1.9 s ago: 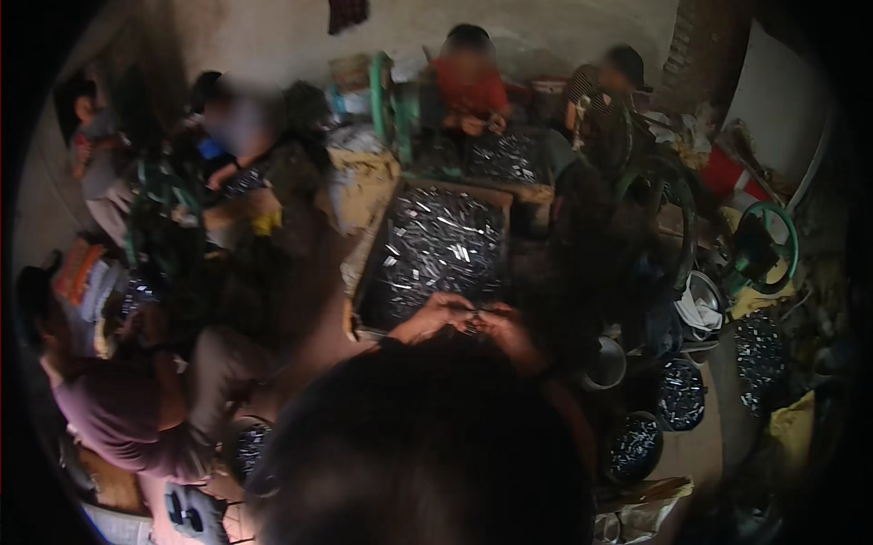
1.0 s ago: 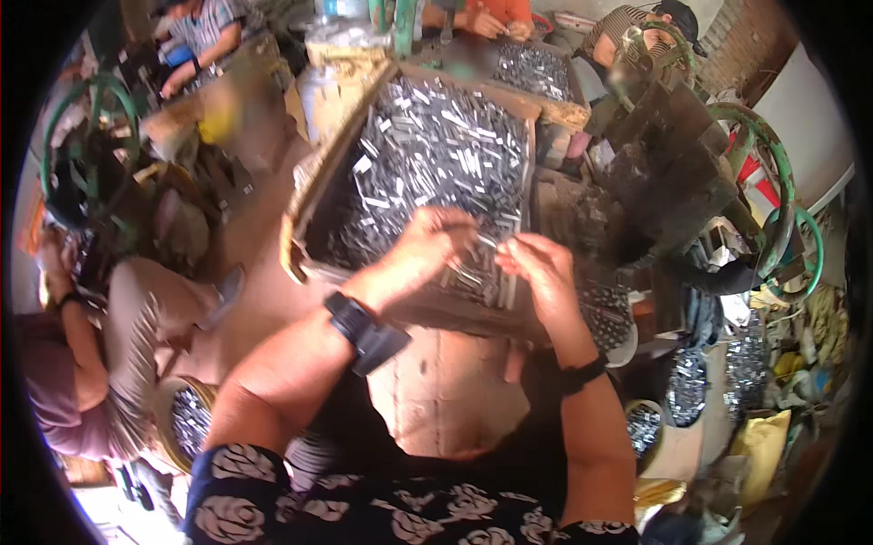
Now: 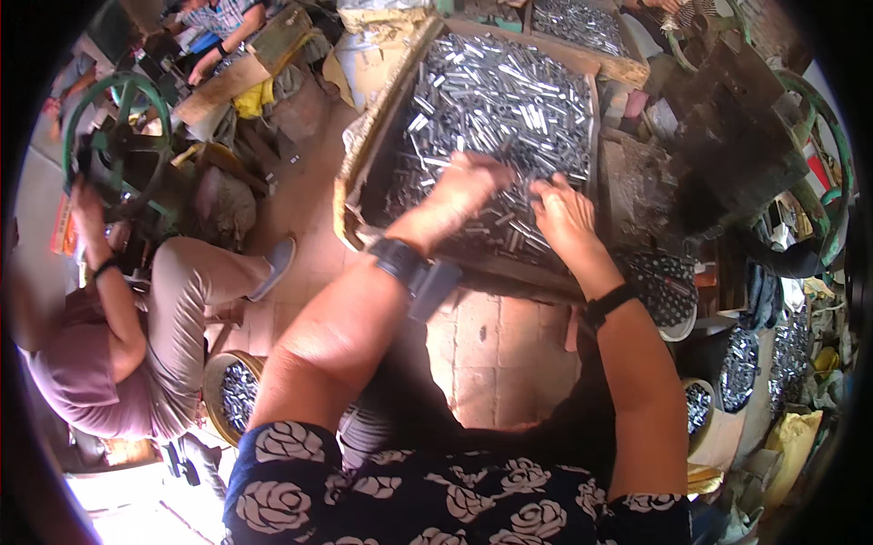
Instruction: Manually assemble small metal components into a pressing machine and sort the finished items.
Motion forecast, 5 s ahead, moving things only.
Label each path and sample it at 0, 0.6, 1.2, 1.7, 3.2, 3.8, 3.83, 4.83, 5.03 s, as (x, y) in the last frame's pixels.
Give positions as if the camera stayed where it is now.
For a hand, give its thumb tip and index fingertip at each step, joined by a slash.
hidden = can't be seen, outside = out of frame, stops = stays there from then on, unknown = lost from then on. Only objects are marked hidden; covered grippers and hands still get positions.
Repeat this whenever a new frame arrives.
green press handwheel with black grip: (801, 174) (801, 174) (801, 174) (801, 174) (801, 174) (801, 174) (801, 174) (818, 194) (814, 193)
small silver metal tube: (535, 193) (545, 205) (557, 196) (573, 196) (572, 197) (569, 186) (573, 188) (631, 172) (630, 170)
left hand: (509, 175)/(504, 184) (501, 209)/(501, 210) (496, 207)/(501, 195) (542, 194)/(548, 190) (569, 198)/(569, 192) (563, 197)/(568, 192) (565, 198)/(571, 193) (630, 174)/(631, 169) (629, 175)/(629, 168)
right hand: (540, 204)/(539, 193) (538, 220)/(545, 199) (560, 205)/(561, 191) (589, 193)/(585, 186) (615, 198)/(616, 183) (799, 268)/(824, 268) (790, 261)/(811, 260) (822, 209)/(818, 212) (796, 231)/(796, 230)

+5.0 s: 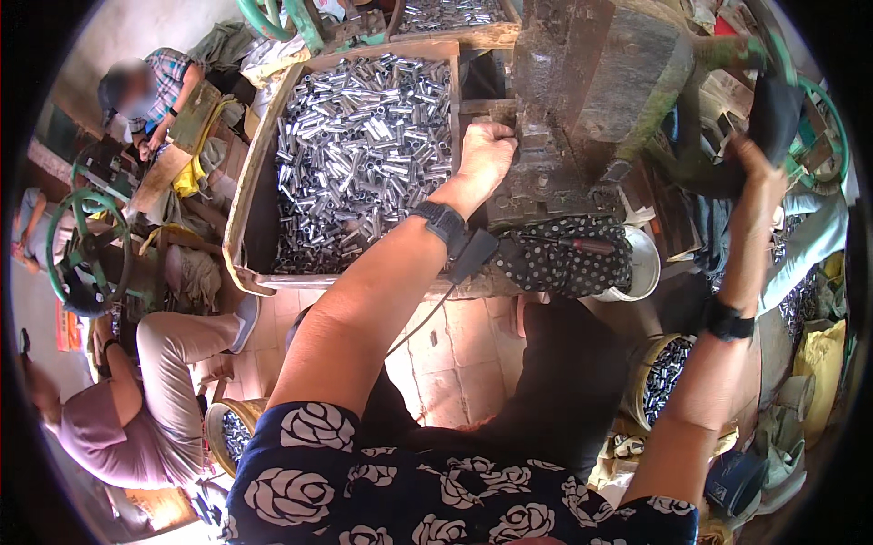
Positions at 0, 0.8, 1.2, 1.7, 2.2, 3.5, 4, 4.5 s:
green press handwheel with black grip: (737, 75) (743, 85) (735, 79) (732, 79) (727, 77) (460, 99) stops
small silver metal tube: (517, 139) (486, 171) (512, 147) (515, 140) (493, 165) hidden hidden hidden
small silver metal tube: hidden hidden hidden hidden hidden hidden (406, 216) (427, 205)
left hand: (515, 144)/(516, 136) (484, 158)/(490, 161) (498, 143)/(506, 137) (514, 140)/(514, 130) (484, 150)/(483, 146) (376, 230)/(383, 224) (380, 233)/(388, 225) (381, 223)/(386, 212)
right hand: (735, 137)/(738, 135) (720, 150)/(727, 145) (756, 102)/(752, 109) (735, 134)/(732, 142) (718, 152)/(721, 148) (403, 221)/(403, 204) (415, 223)/(415, 210) (436, 210)/(434, 202)

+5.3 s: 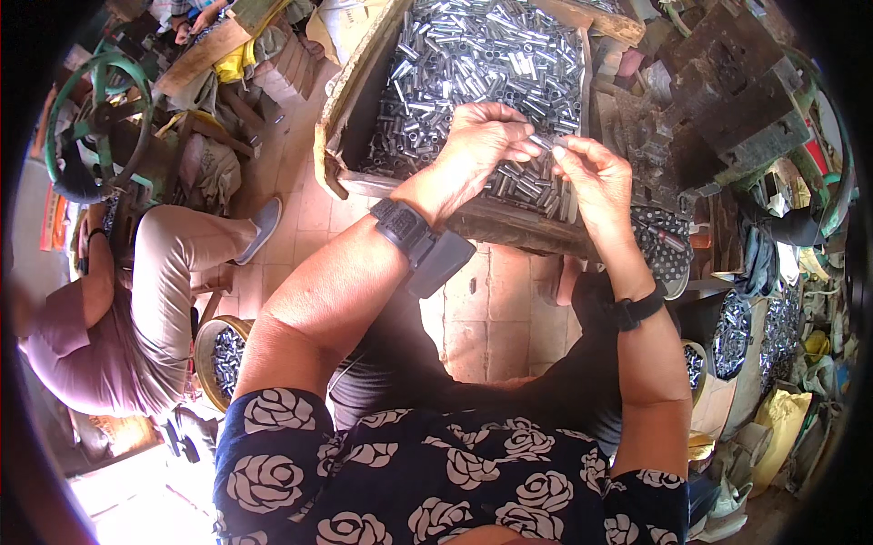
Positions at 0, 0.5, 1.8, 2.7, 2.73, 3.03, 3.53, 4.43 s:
small silver metal tube: (542, 142) (556, 146) (522, 163) (528, 159) (529, 161) (532, 161) (545, 151) (550, 150)
left hand: (529, 127)/(531, 126) (551, 136)/(556, 138) (487, 163)/(494, 157) (518, 152)/(523, 148) (518, 152)/(523, 148) (518, 142)/(523, 141) (528, 147)/(533, 145) (541, 147)/(547, 145)
right hand: (559, 152)/(559, 141) (572, 149)/(568, 141) (533, 172)/(532, 157) (535, 178)/(534, 150) (534, 179)/(534, 150) (535, 180)/(538, 149) (563, 154)/(567, 146) (570, 150)/(571, 149)

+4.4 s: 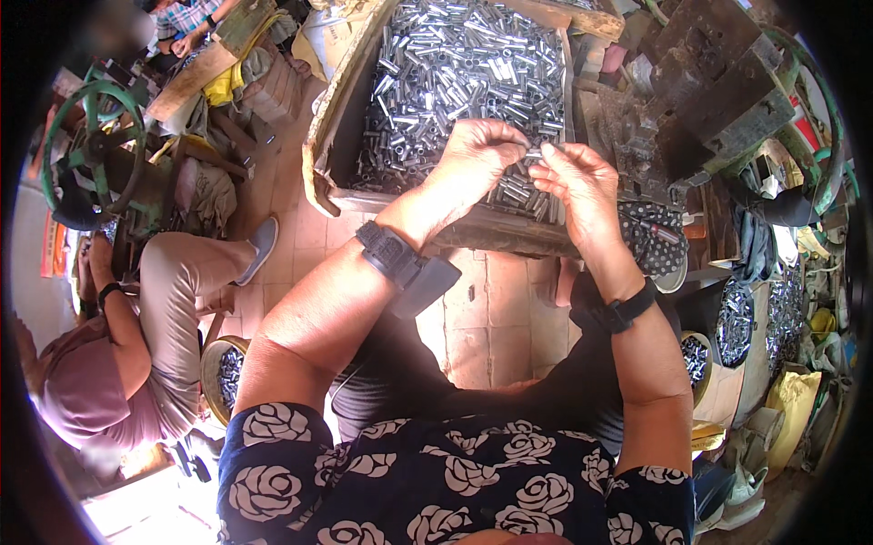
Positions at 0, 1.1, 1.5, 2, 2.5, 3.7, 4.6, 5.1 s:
left hand: (524, 150)/(530, 147) (511, 141)/(519, 139) (507, 139)/(515, 138) (456, 145)/(461, 145) (410, 175)/(415, 165) (419, 176)/(425, 170) (424, 176)/(431, 169) (426, 182)/(433, 179)
right hand: (554, 150)/(555, 150) (520, 195)/(521, 195) (526, 178)/(526, 171) (505, 193)/(511, 192) (503, 206)/(513, 190) (512, 198)/(516, 189) (523, 188)/(528, 181) (514, 201)/(519, 190)

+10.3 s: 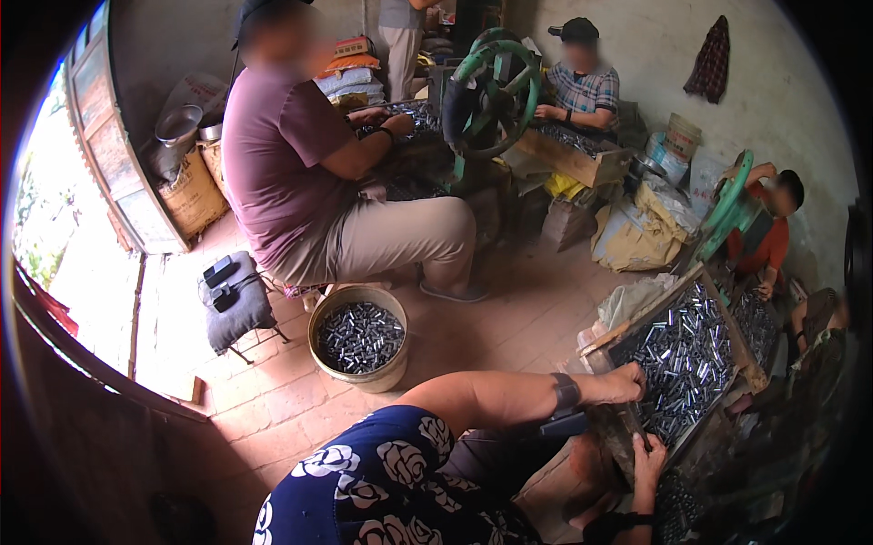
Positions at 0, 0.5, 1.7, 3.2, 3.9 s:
left hand: (637, 397)/(637, 400) (636, 399)/(638, 402) (639, 401)/(642, 402) (717, 443)/(720, 441) (709, 436)/(706, 435)
right hand: (639, 438)/(643, 437) (640, 438)/(648, 433) (751, 538)/(760, 527) unknown

